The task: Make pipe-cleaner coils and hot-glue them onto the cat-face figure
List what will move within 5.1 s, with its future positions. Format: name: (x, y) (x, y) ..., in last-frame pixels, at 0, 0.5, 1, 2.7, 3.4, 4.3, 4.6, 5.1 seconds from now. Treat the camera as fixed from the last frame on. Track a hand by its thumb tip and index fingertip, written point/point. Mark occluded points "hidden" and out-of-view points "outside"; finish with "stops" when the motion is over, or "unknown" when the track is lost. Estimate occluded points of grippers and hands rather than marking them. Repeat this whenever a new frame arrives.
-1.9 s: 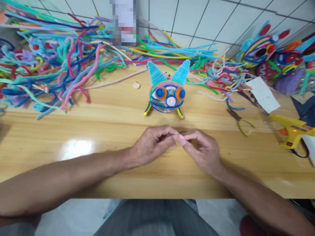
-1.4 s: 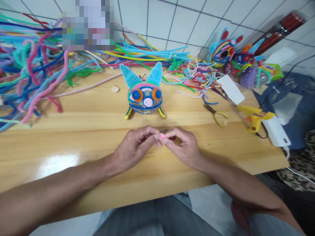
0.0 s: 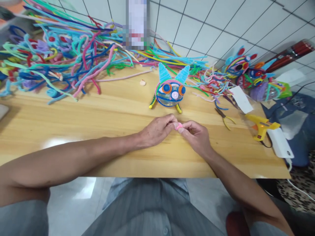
pink pipe-cleaner coil: (179, 126) (179, 127) (180, 127) (178, 126) (180, 124) (181, 129) (181, 130) (181, 132)
left hand: (177, 124)/(175, 129) (177, 125)/(177, 131) (179, 126)/(180, 131) (180, 125)/(177, 130) (182, 124)/(178, 128) (183, 129)/(179, 131) (183, 130)/(179, 133) (180, 131)/(179, 135)

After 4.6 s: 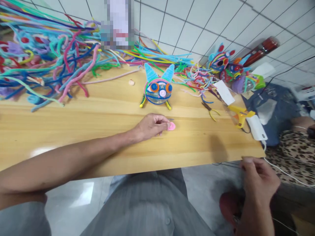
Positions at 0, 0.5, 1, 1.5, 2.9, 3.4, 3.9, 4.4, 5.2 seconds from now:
right hand: (239, 158)/(239, 160) (174, 139)/(171, 123) (178, 137)/(172, 118) (180, 138)/(172, 120) (177, 136)/(171, 120) (184, 131)/(172, 122) (185, 129)/(172, 123) (186, 127)/(173, 122) (186, 126)/(173, 121)

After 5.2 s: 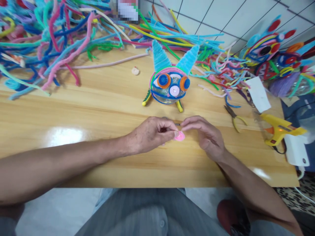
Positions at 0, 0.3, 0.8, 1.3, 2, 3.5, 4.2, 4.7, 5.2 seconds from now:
right hand: (202, 145)/(183, 131) (201, 146)/(182, 132) (201, 147)/(181, 133) (199, 147)/(181, 133) (196, 147)/(180, 133) (185, 133)/(180, 136) (182, 132)/(180, 137) (181, 134)/(181, 138) (183, 133)/(180, 136)

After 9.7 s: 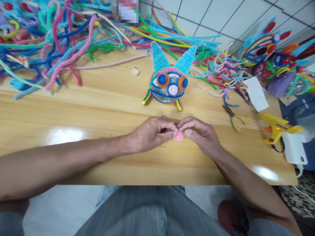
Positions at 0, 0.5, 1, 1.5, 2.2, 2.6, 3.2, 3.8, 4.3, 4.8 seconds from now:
right hand: (184, 131)/(179, 134) (182, 132)/(179, 135) (181, 131)/(179, 133) (183, 130)/(179, 133) (181, 133)/(182, 134) (184, 133)/(185, 130) (187, 131)/(187, 136) (190, 130)/(185, 131) (186, 131)/(184, 134) (189, 131)/(186, 135)

